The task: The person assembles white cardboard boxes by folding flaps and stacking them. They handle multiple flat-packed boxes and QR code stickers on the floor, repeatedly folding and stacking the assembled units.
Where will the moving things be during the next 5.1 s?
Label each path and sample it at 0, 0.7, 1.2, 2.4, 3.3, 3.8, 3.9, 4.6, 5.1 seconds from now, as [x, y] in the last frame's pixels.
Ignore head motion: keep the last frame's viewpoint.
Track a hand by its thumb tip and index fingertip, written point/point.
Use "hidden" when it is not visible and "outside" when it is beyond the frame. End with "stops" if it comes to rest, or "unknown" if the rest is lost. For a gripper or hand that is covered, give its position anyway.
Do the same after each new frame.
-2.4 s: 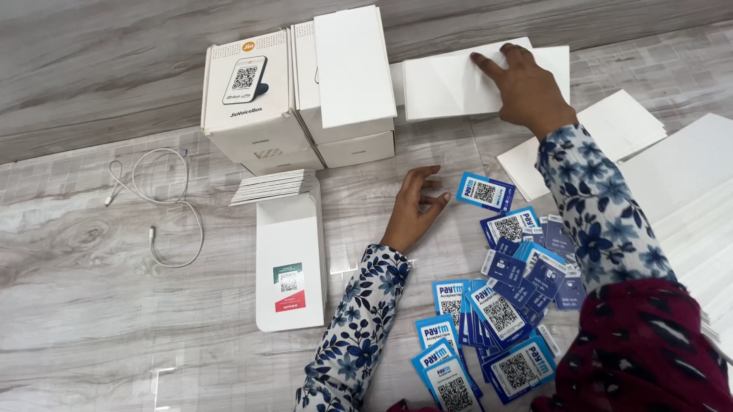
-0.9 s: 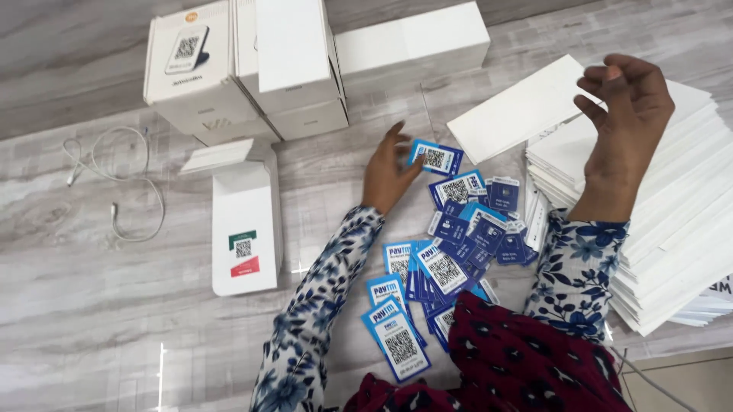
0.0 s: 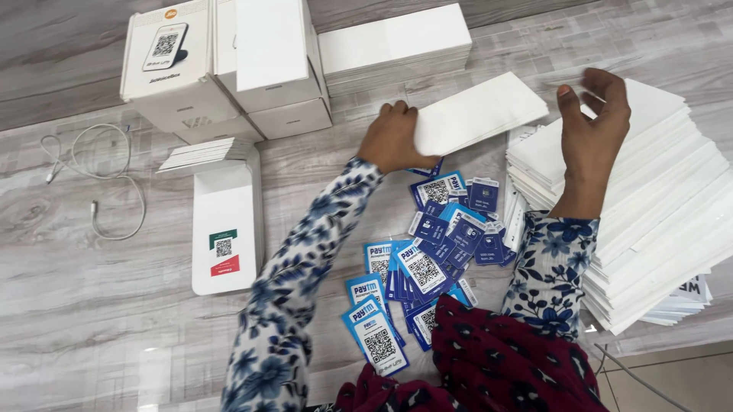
white cardboard sheets: [479, 114] [401, 126] [406, 130] [417, 89] [392, 38] [393, 33] stops
left hand: [433, 163]/[411, 120] [342, 138]/[323, 122] [345, 145]/[333, 137] [361, 151]/[315, 117] [391, 137]/[350, 94] [389, 136]/[358, 97] [385, 133]/[362, 99] [412, 138]/[405, 112] [572, 177]/[542, 126]
right hand: [563, 89]/[584, 76] [461, 114]/[472, 89] [456, 132]/[471, 98] [416, 93]/[403, 86] [393, 59]/[388, 52] [384, 60]/[383, 49] [388, 60]/[382, 44] [617, 164]/[644, 148] [588, 174]/[616, 159]

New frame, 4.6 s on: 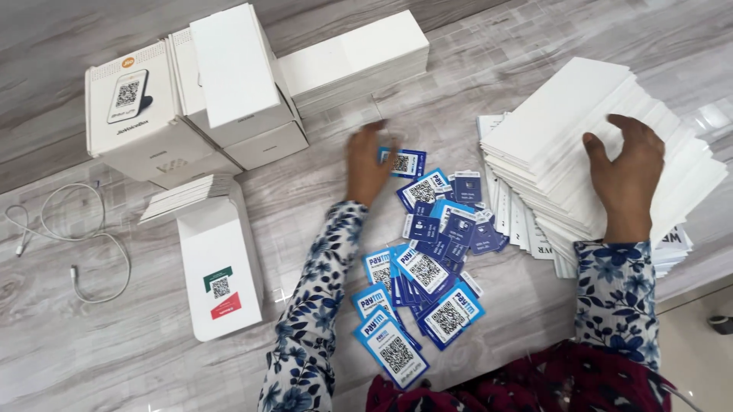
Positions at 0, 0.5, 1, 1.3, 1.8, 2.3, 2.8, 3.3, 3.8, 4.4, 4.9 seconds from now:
white cardboard sheets: [557, 111] [557, 111] [527, 99] [484, 105] [419, 148] [384, 132] [375, 136] [383, 132] [380, 137] [396, 133] [376, 61]
left hand: [395, 145]/[384, 122] [549, 159]/[513, 116] [491, 160]/[467, 114] [452, 151]/[423, 111] [363, 210]/[347, 162] [326, 180]/[310, 142] [342, 175]/[278, 148] [321, 163]/[306, 157] [324, 164]/[304, 155] [331, 166]/[318, 154] [333, 168]/[326, 154]
right hand: [589, 141]/[609, 123] [563, 154]/[585, 136] [564, 155]/[587, 138] [564, 156]/[587, 139] [468, 116]/[485, 106] [430, 104]/[447, 97] [425, 100]/[438, 97] [442, 95]/[445, 103] [392, 126]/[400, 89] [397, 131]/[380, 125] [377, 77]/[370, 68]

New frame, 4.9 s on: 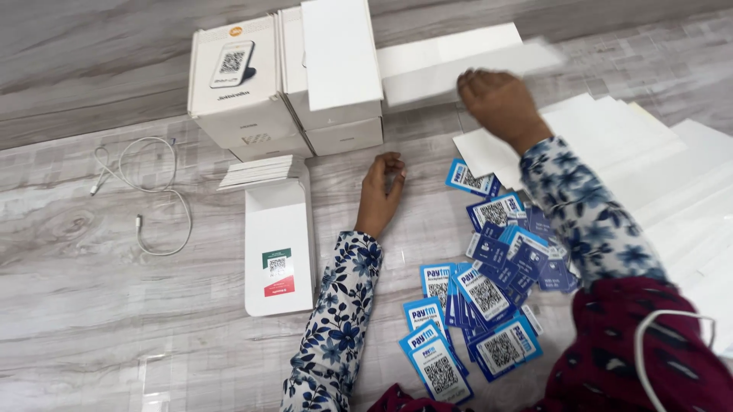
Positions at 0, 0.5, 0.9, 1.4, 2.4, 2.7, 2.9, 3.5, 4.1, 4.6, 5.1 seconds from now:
white cardboard sheets: [472, 72] [456, 56] stops
white cardboard sheets: [544, 128] [544, 128] [544, 128] [544, 128] [552, 143] [571, 131] [535, 142] [465, 150] stops
left hand: [403, 172]/[399, 156] [405, 169]/[404, 157] [403, 166]/[405, 160] [403, 171]/[402, 165] [511, 172]/[525, 151] [478, 147]/[487, 136] [436, 156]/[438, 148] [391, 163]/[364, 141] [385, 163]/[368, 141] [373, 160]/[358, 138] [381, 161]/[399, 159]
right hand: [470, 89]/[466, 78] [451, 73]/[447, 72] [452, 96]/[463, 54] [548, 134]/[559, 125] [582, 135]/[584, 133] [621, 128]/[636, 116] [592, 126]/[625, 111] [545, 123]/[545, 129] [539, 123]/[541, 126] [518, 130]/[525, 128] [524, 122]/[523, 126]

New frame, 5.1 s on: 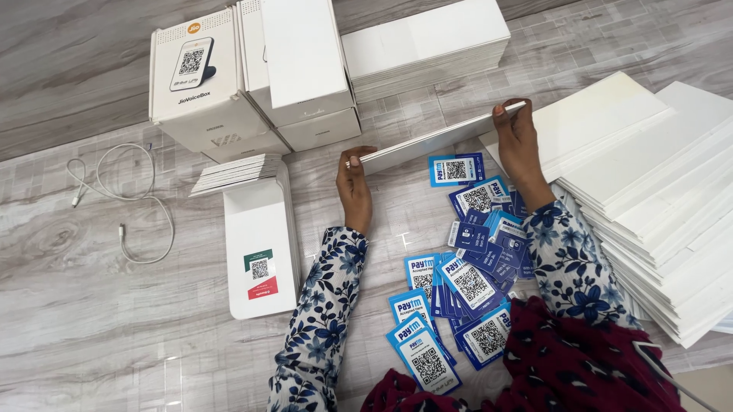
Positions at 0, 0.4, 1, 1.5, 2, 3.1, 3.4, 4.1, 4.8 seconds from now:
white cardboard sheets: [436, 138] [433, 139] [425, 138] [422, 136] [426, 134] [423, 137] [427, 134] [434, 137] [436, 56]
left hand: [351, 158]/[372, 154] [350, 152]/[366, 160] [342, 157]/[355, 162] [340, 151]/[357, 157] [380, 155]/[362, 154] [381, 154]/[364, 153] [381, 156]/[365, 153] [383, 160]/[361, 147] [380, 159]/[353, 132]
right hand: [498, 104]/[498, 108] [493, 107]/[491, 109] [489, 108]/[491, 113] [487, 107]/[485, 114] [491, 105]/[491, 113] [449, 127]/[463, 94] [430, 149]/[413, 125] [433, 142]/[420, 132] [434, 78]/[425, 56]

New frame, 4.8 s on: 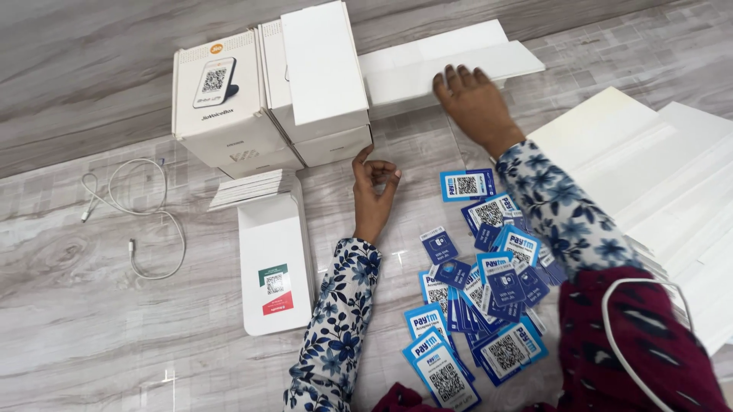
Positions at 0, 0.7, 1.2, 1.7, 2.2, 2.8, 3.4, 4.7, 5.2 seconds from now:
white cardboard sheets: [454, 73] [437, 49] stops
cream cardboard sheet: [582, 134] [582, 134] [582, 134] [582, 134] [582, 134] [582, 134] [582, 134] [461, 155] [424, 177]
left hand: [397, 172]/[371, 145] [402, 172]/[382, 142] [402, 173]/[385, 146] [402, 170]/[387, 144] [395, 175]/[383, 146] [402, 175]/[393, 155] [401, 176]/[392, 155] [461, 208]/[437, 150] [454, 186]/[409, 133]
right hand: [450, 95]/[441, 74] [432, 79]/[430, 63] [430, 80]/[419, 62] [396, 86]/[406, 69] [408, 132]/[413, 101] [462, 127]/[479, 86] [458, 128]/[467, 90] [450, 216]/[445, 185] [502, 171]/[518, 139]

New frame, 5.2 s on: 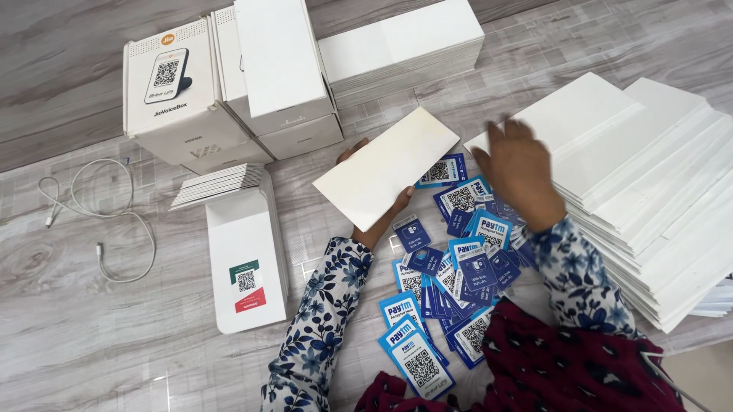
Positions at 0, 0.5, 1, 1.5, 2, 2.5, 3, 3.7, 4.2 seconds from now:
white cardboard sheet: [554, 128] [498, 129] [394, 165] [385, 166] [388, 168] hidden hidden hidden hidden
white cardboard sheet: hidden [555, 124] [555, 124] [555, 124] [493, 125] [378, 172] [382, 205] [384, 149] [345, 174]
left hand: [417, 176]/[369, 124] [419, 176]/[370, 120] [426, 179]/[375, 117] [413, 178]/[359, 116] [429, 188]/[373, 116] [421, 193]/[360, 118] [435, 242]/[384, 140] [417, 221]/[382, 131] [411, 200]/[341, 143]
right hand: [468, 158]/[482, 125] [453, 169]/[463, 142] [366, 248]/[360, 218] [473, 165]/[501, 121] [455, 146]/[456, 129] [380, 268]/[358, 206] [426, 227]/[403, 144] [403, 239]/[393, 154] [405, 206]/[388, 168]

